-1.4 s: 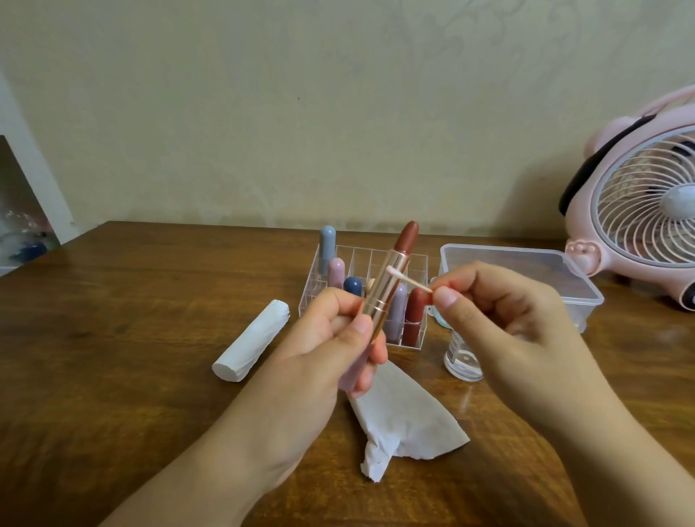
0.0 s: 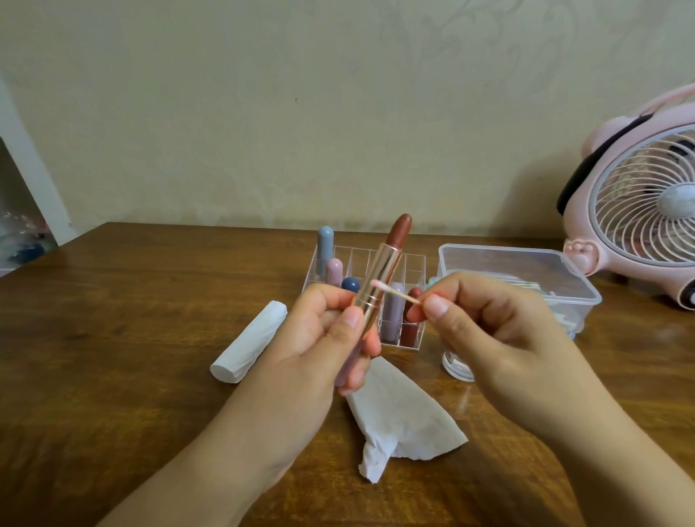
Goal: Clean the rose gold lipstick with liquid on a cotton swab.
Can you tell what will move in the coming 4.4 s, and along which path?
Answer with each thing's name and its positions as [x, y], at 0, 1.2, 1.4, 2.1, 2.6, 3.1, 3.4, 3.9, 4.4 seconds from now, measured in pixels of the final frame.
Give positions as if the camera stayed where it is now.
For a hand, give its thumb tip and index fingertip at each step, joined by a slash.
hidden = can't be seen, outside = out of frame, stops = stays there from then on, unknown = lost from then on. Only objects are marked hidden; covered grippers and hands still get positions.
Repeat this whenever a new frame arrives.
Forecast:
wooden cotton swab: [412, 299] [427, 282] [435, 273] [434, 273] [422, 285] [402, 310] [432, 274] [418, 288] [399, 308]
left hand: [364, 309]/[381, 305] [373, 318]/[395, 327] [376, 319]/[395, 324] [381, 311]/[394, 321] [378, 324]/[381, 318] [366, 313]/[385, 312] [374, 320]/[387, 308] [374, 321]/[396, 319] [373, 304]/[392, 316]
right hand: [426, 300]/[403, 318] [440, 286]/[421, 309] [447, 272]/[427, 298] [444, 272]/[426, 299] [431, 287]/[412, 315] [410, 306]/[393, 327] [442, 267]/[423, 304] [426, 286]/[412, 321] [405, 312]/[400, 340]

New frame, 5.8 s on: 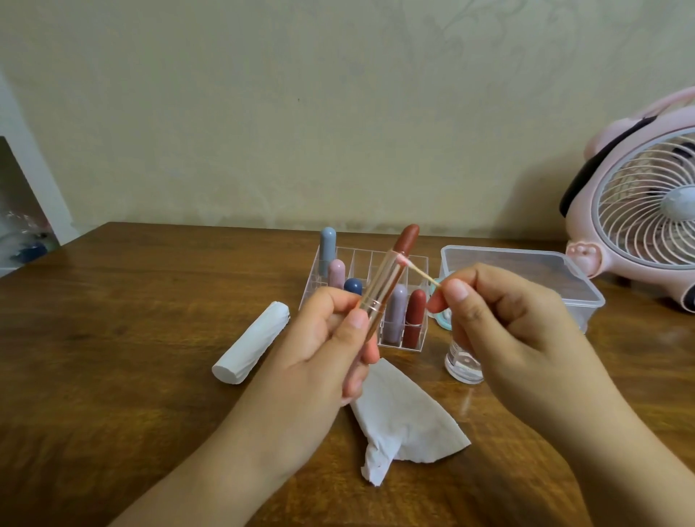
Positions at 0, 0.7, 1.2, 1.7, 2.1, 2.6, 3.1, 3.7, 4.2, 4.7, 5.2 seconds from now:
wooden cotton swab: [432, 279] [415, 295] [435, 275] [400, 311] [427, 283] [432, 278] [436, 276] [433, 279] [431, 284] [428, 285] [410, 302]
left hand: [367, 312]/[389, 315] [373, 301]/[394, 312] [377, 306]/[392, 319] [374, 316]/[391, 318] [373, 323]/[383, 322] [373, 321]/[379, 317] [375, 299]/[397, 327] [371, 315]/[402, 320] [373, 302]/[408, 321] [372, 314]/[405, 319] [380, 320]/[385, 320]
right hand: [441, 272]/[423, 315] [417, 298]/[413, 330] [440, 274]/[435, 298] [407, 316]/[406, 331] [437, 292]/[430, 307] [446, 287]/[439, 302] [449, 286]/[441, 300] [448, 289]/[437, 302] [441, 291]/[434, 306] [441, 294]/[431, 311] [422, 306]/[417, 324]

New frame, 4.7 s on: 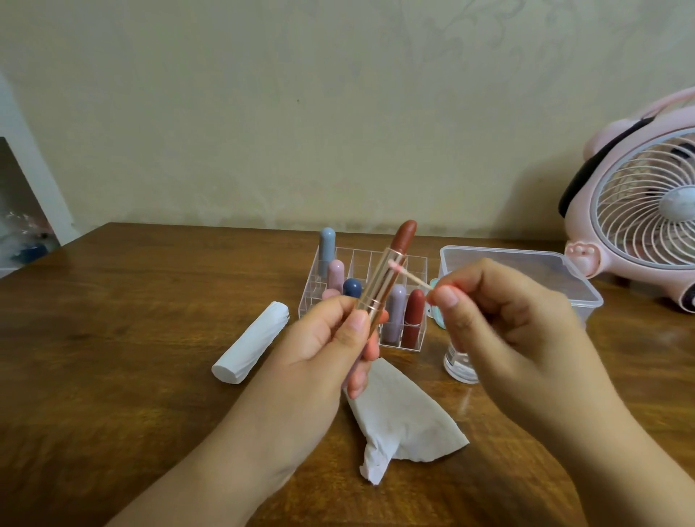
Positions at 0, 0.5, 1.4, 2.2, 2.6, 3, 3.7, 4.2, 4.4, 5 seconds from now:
wooden cotton swab: [426, 285] [409, 302] [421, 290] [423, 287] [403, 308] [429, 280] [393, 314] [405, 305] [431, 278] [435, 276]
left hand: [370, 314]/[403, 319] [378, 320]/[384, 320] [368, 313]/[385, 313] [367, 318]/[381, 310] [369, 311]/[380, 317] [372, 323]/[380, 313] [379, 326]/[375, 315] [375, 323]/[375, 313] [377, 309]/[375, 311] [373, 317]/[385, 316]
right hand: [438, 294]/[429, 311] [420, 306]/[415, 324] [429, 297]/[423, 314] [436, 293]/[422, 313] [414, 308]/[408, 330] [443, 289]/[430, 307] [406, 318]/[401, 340] [416, 305]/[408, 325] [444, 287]/[430, 304] [446, 283]/[431, 301]

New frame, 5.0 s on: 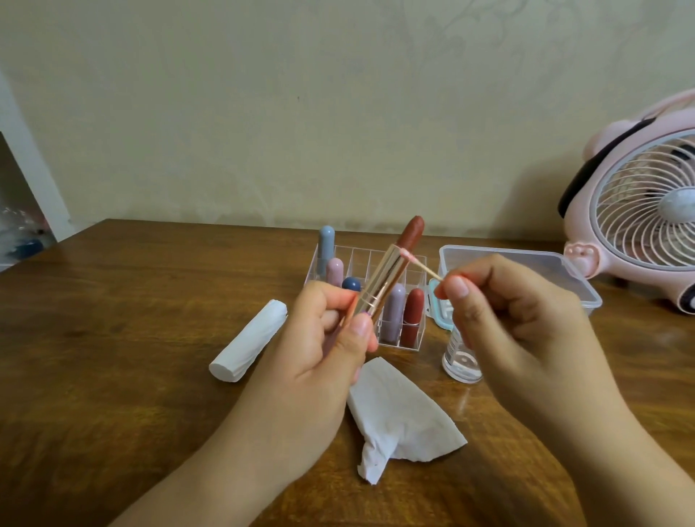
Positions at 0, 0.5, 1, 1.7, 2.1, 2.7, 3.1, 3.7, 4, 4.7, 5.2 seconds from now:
rose gold lipstick: [372, 293] [368, 291] [374, 294] [371, 292] [378, 291] [372, 289] [365, 288] [378, 291] [382, 291] [388, 296] [385, 299]
wooden cotton swab: [434, 275] [402, 305] [401, 303] [407, 301] [412, 302] [406, 298] [415, 299] [407, 300] [418, 299] [411, 302] [417, 304]
left hand: [372, 315]/[384, 315] [366, 318]/[376, 306] [381, 323]/[383, 305] [381, 312]/[388, 315] [372, 297]/[414, 313] [377, 315]/[391, 312] [372, 314]/[386, 304] [378, 315]/[409, 318] [373, 311]/[419, 316] [381, 320]/[423, 324] [370, 310]/[421, 332]
right hand: [446, 282]/[430, 300] [410, 307]/[404, 328] [412, 304]/[401, 324] [414, 297]/[409, 321] [427, 300]/[414, 320] [416, 303]/[406, 307] [419, 302]/[412, 303] [405, 302]/[406, 317] [418, 301]/[418, 314] [417, 307]/[411, 315] [422, 307]/[417, 317]

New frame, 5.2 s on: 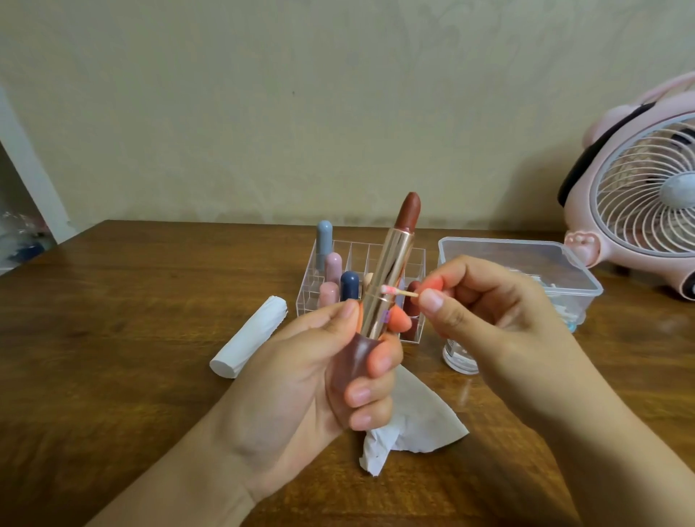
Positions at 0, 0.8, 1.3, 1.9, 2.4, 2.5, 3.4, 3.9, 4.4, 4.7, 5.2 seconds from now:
rose gold lipstick: [381, 290] [368, 294] [359, 287] [355, 297] [328, 285] [331, 292] [336, 320] stops
wooden cotton swab: [414, 294] [389, 303] [393, 301] [377, 310] [408, 292] [409, 293] [400, 301] [404, 298] [395, 298] [378, 314] [408, 286]
purple and rose gold lipstick cap: hidden hidden hidden hidden hidden hidden hidden [298, 363] [284, 280] [311, 293] [316, 307]
left hand: [366, 302]/[418, 323] [396, 308]/[394, 308] [382, 320]/[379, 281] [404, 327]/[374, 312] [345, 307]/[340, 285] [348, 316]/[346, 293] [348, 336]/[346, 324] [333, 353]/[308, 318] [267, 252]/[291, 251] [306, 264]/[326, 279] [369, 320]/[366, 292]
right hand: [419, 298]/[414, 308] [393, 311]/[396, 323] [396, 309]/[401, 324] [380, 321]/[389, 337] [409, 297]/[412, 313] [409, 299]/[413, 314] [402, 304]/[403, 320] [411, 307]/[404, 315] [399, 306]/[390, 305] [385, 323]/[380, 331] [419, 296]/[409, 302]

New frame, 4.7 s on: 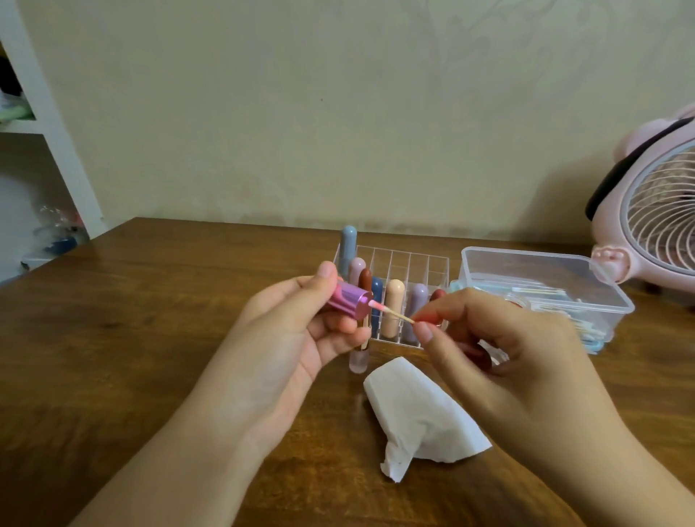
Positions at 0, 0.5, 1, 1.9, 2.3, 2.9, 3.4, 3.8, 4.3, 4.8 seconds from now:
wooden cotton swab: [410, 321] [443, 294] [429, 316] [413, 342] [406, 345] [411, 330] [404, 344] [439, 312] [427, 371] hidden
purple and rose gold lipstick cap: [342, 297] [350, 310] [360, 322] [356, 330] [351, 331] [351, 331] [343, 325] [295, 309] [313, 335] [327, 356]
left hand: [340, 268]/[357, 283] [403, 325]/[398, 298] [415, 344]/[421, 305] [367, 302]/[383, 322] [363, 306]/[375, 323] [367, 307]/[376, 322] [369, 310]/[377, 319] [338, 300]/[320, 302] [355, 353]/[339, 347] [338, 359]/[333, 339]
right hand: [418, 330]/[412, 337] [454, 304]/[443, 310] [437, 321]/[421, 324] [420, 346]/[413, 355] [412, 347]/[408, 353] [420, 335]/[417, 339] [416, 347]/[417, 358] [434, 316]/[439, 333] [430, 368]/[429, 375] [414, 344]/[426, 342]

